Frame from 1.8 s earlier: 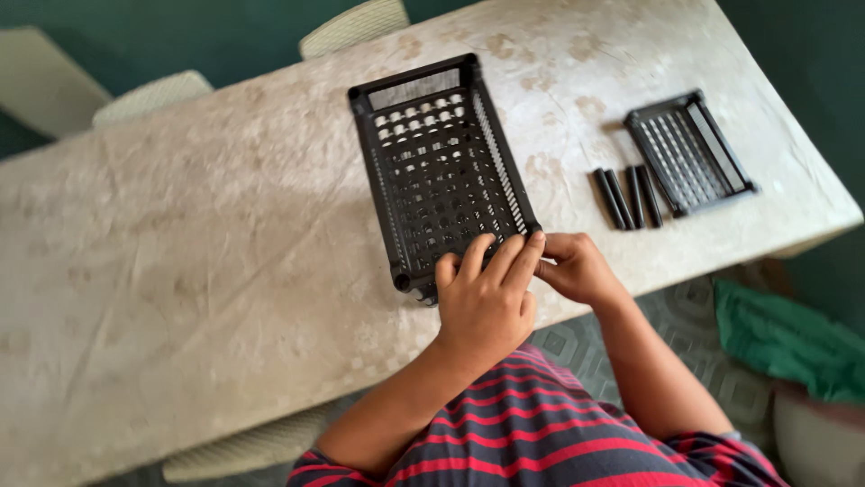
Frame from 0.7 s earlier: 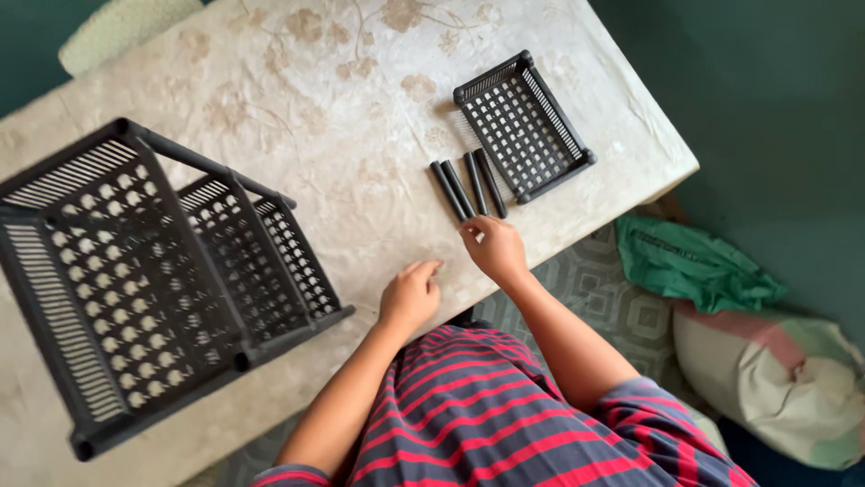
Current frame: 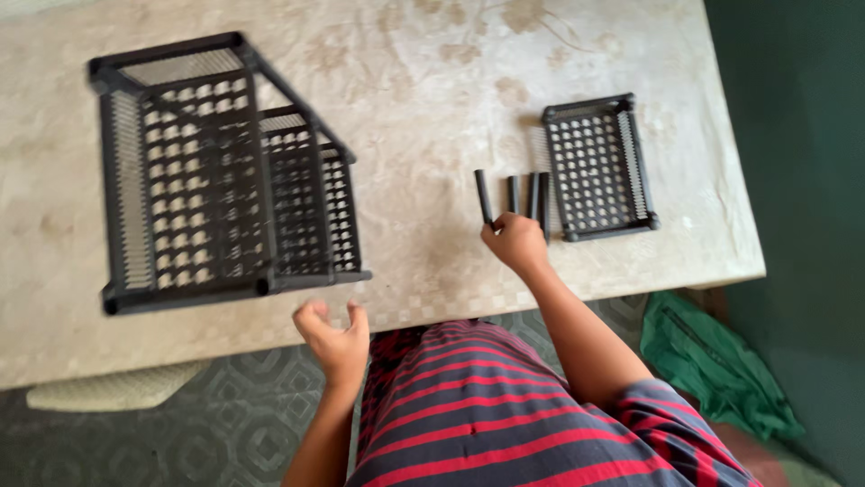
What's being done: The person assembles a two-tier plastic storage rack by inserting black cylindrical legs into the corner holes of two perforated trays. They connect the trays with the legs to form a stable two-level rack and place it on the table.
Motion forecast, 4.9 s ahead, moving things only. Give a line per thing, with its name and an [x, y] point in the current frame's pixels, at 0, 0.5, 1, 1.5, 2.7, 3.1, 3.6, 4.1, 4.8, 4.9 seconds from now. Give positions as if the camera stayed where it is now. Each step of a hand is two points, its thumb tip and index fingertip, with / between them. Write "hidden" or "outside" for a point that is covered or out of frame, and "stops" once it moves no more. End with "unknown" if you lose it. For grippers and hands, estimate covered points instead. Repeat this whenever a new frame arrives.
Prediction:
black multi-tier plastic rack: [223, 183] [237, 166] [364, 172] [414, 159] [378, 185] [390, 182] [401, 178] [409, 171] [417, 180] [416, 183]
black cylindrical leg: [484, 199] [455, 213] [519, 231] [612, 196] [526, 244] [536, 240] [539, 250] [540, 253] stops
left hand: [351, 301]/[322, 301] [384, 256]/[368, 234] [453, 278]/[451, 264] [502, 276]/[490, 260] [486, 281]/[472, 278] [495, 281]/[479, 278] [505, 284]/[480, 286] [512, 281]/[493, 280] [488, 288]/[486, 268] [451, 293]/[449, 284]
right hand: [484, 226]/[496, 227] [435, 239]/[442, 235] [479, 253]/[481, 239] [570, 227]/[579, 200] [485, 274]/[506, 248] [493, 276]/[520, 244] [517, 282]/[522, 246] [518, 276]/[513, 235] [492, 230]/[498, 212] [489, 227]/[487, 201]

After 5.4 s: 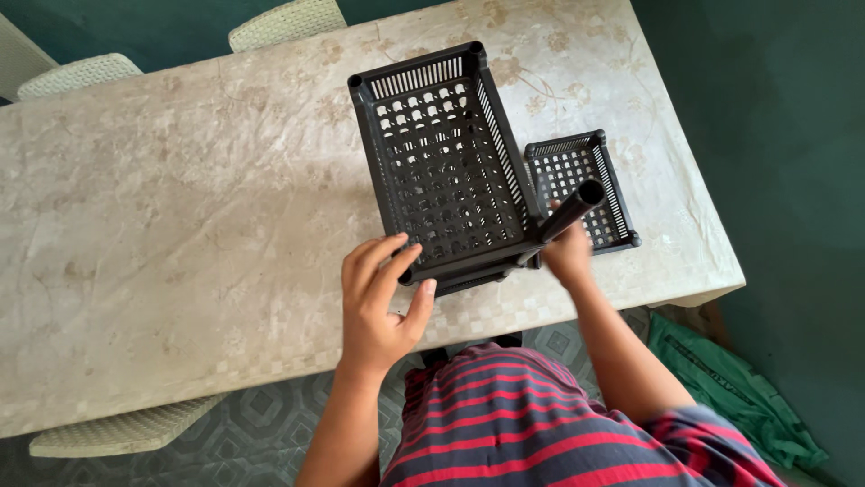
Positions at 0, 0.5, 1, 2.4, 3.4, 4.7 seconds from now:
black multi-tier plastic rack: [443, 169] [435, 174] [445, 166] [452, 162] [440, 170] [385, 213]
black cylindrical leg: [568, 214] [569, 204] [591, 204] [605, 200] [587, 210] [435, 63]
black cylindrical leg: [557, 223] [697, 222] [474, 213] [458, 240] [443, 247] [532, 141]
left hand: [428, 280]/[417, 251] [426, 279]/[400, 237] [434, 279]/[410, 230] [433, 279]/[412, 231] [401, 297]/[408, 244] [468, 242]/[469, 221]
right hand: [535, 236]/[549, 212] [598, 279]/[625, 228] [429, 268]/[425, 238] [419, 283]/[410, 245] [405, 281]/[408, 261] [505, 249]/[513, 234]

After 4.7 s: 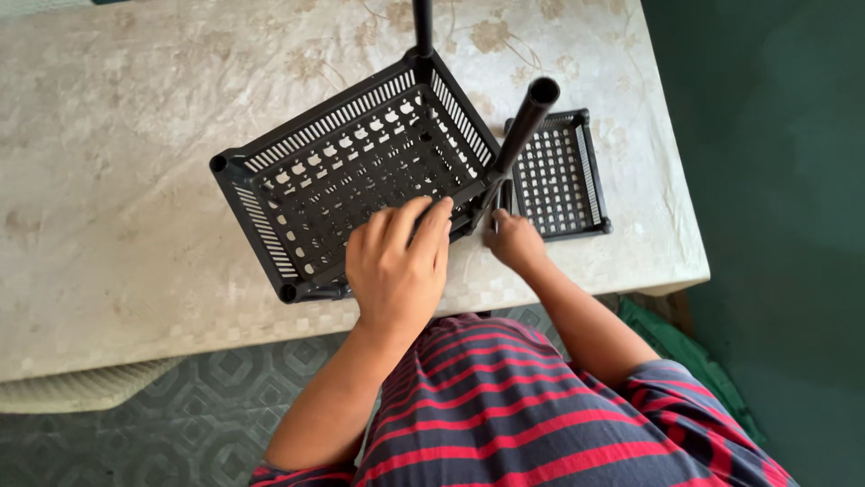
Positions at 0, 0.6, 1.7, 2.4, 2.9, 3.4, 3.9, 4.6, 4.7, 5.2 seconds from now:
black cylindrical leg: [423, 22] [425, 14] [396, 52] [396, 42] [398, 50] [400, 48] [396, 41] [392, 42] [399, 46] [432, 41]
black cylindrical leg: [524, 124] [533, 121] [600, 102] [599, 101] [596, 103] [593, 109] [587, 117] [570, 116] [570, 119] [566, 125]
black cylindrical leg: [496, 207] [504, 219] [289, 238] [247, 282] [241, 286] [236, 295] [235, 293] [219, 297] [265, 282] [283, 285]
left hand: [444, 221]/[447, 200] [378, 315]/[380, 305] [325, 293]/[296, 259] [325, 285]/[292, 252] [336, 285]/[303, 253] [333, 289]/[302, 255] [331, 292]/[302, 259] [332, 290]/[311, 273] [332, 294]/[306, 266] [353, 300]/[342, 278]
right hand: [487, 233]/[496, 220] [502, 216]/[511, 186] [314, 266]/[313, 234] [302, 292]/[289, 266] [301, 302]/[282, 272] [288, 310]/[282, 274] [286, 307]/[291, 272] [289, 317]/[283, 274] [286, 302]/[294, 264] [490, 245]/[495, 232]

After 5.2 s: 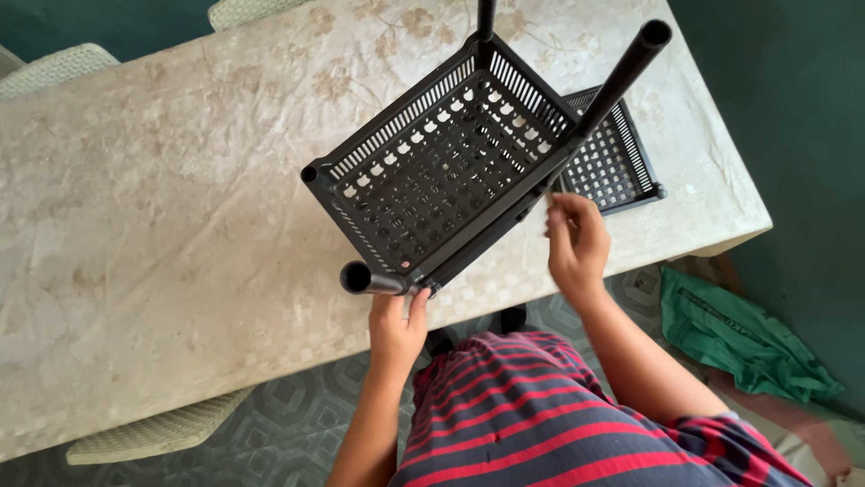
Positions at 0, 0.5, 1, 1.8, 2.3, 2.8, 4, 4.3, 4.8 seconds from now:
black multi-tier plastic rack: [439, 169] [466, 149] [450, 147] [446, 140] [437, 137] [438, 135] [451, 129] stops
black cylindrical leg: [485, 18] outside outside [344, 15] [342, 19] [346, 18] [355, 10] outside outside
black cylindrical leg: [620, 80] [628, 1] outside outside [471, 6] [475, 3] outside outside outside
black cylindrical leg: [374, 280] [473, 267] [539, 204] [583, 176] [579, 181] [584, 180] [599, 178] [601, 189] [606, 192]
black cylindrical leg: [550, 203] [542, 181] [558, 182] [482, 188] [429, 177] [403, 198] [388, 214] [404, 218] [400, 223]
left hand: [427, 290]/[413, 270] [490, 278]/[476, 276] [536, 244]/[514, 242] [394, 247]/[377, 226] [422, 242]/[400, 204] [421, 241]/[402, 205] [429, 241]/[410, 206] [430, 243]/[413, 211] [424, 246]/[411, 213]
right hand: [551, 216]/[554, 201] [546, 208]/[542, 200] [555, 203]/[547, 184] [446, 224]/[444, 193] [411, 211]/[411, 178] [397, 232]/[398, 202] [399, 242]/[380, 198] [400, 238]/[398, 210] [392, 246]/[393, 222]

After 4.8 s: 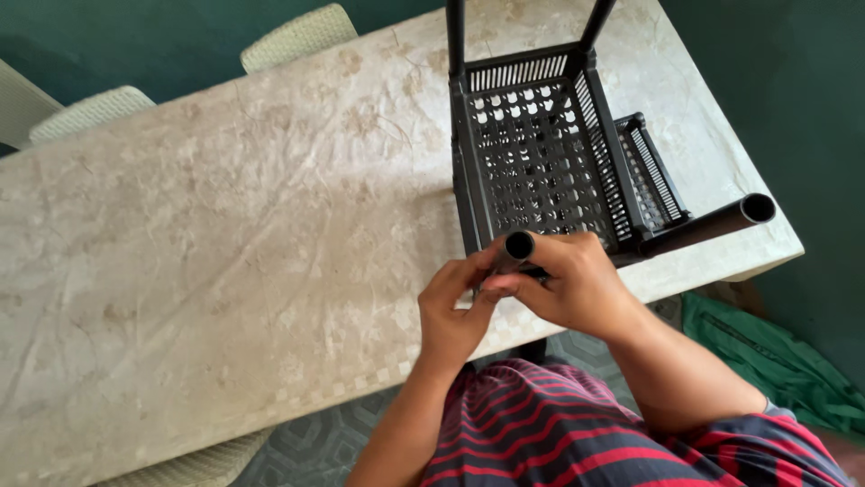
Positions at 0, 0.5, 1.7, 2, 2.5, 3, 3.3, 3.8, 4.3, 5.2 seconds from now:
black multi-tier plastic rack: [538, 165] [528, 167] [521, 195] [496, 196] [458, 194] [447, 252] stops
black perforated plastic tray: [643, 176] [643, 176] [643, 176] [608, 197] [636, 116] [588, 49] [479, 48] [427, 46] [421, 81] [436, 70]
black cylindrical leg: [456, 32] [450, 30] [438, 32] [410, 35] [351, 28] [327, 63] [327, 63] hidden hidden hidden
black cylindrical leg: [597, 22] [595, 18] [592, 4] [559, 6] outside hidden hidden hidden hidden hidden
black cylindrical leg: [703, 227] [694, 232] [626, 237] [563, 247] [522, 230] [540, 246] stops
black cylindrical leg: [507, 258] [503, 263] [450, 269] [388, 272] [362, 270] [367, 362] stops
left hand: [503, 281]/[490, 248] [501, 289]/[486, 251] [484, 305]/[441, 280] [539, 331]/[515, 322] [549, 291]/[522, 266] [510, 349]/[508, 323] [462, 262]/[428, 219] [381, 212]/[354, 207] [373, 226]/[350, 219] [361, 265]/[337, 196]
right hand: [487, 281]/[488, 258] [489, 278]/[495, 260] [637, 261]/[642, 249] [619, 257]/[609, 250] [649, 223]/[655, 207] [611, 207]/[641, 187] [503, 229]/[464, 204] [609, 168]/[620, 94] [564, 191]/[568, 138] [580, 190]/[586, 133]

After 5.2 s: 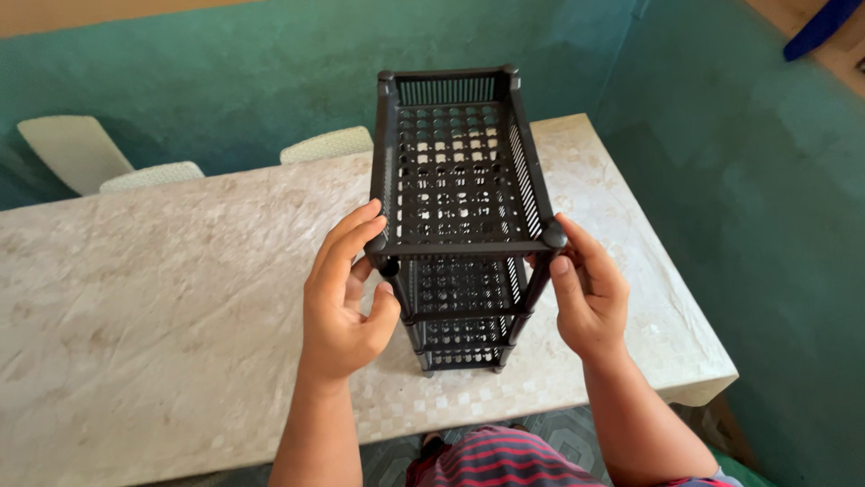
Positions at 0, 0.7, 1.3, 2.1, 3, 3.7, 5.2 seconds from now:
black multi-tier plastic rack: [462, 287] [462, 287] [462, 287] [462, 287] [462, 287] [508, 291] [495, 261]
black perforated plastic tray: [459, 165] [460, 169] [445, 174] [445, 179] [450, 189] [501, 168] [500, 156]
black cylindrical leg: hidden hidden hidden hidden hidden [407, 155] [377, 193]
black cylindrical leg: [537, 281] [537, 281] [537, 281] hidden hidden [591, 263] hidden
black cylindrical leg: [399, 288] [399, 288] [399, 288] [399, 288] [399, 288] hidden [572, 287]
left hand: [385, 284]/[383, 221] [398, 292]/[379, 239] [504, 277]/[532, 233] [506, 287]/[534, 244] [525, 302]/[543, 257] [480, 276]/[492, 235] [549, 254]/[573, 233]
right hand: [558, 261]/[562, 220] [548, 276]/[567, 227] [516, 286]/[523, 274] [515, 291]/[527, 282] [529, 302]/[513, 296] [599, 255]/[587, 250] [542, 283]/[542, 268]

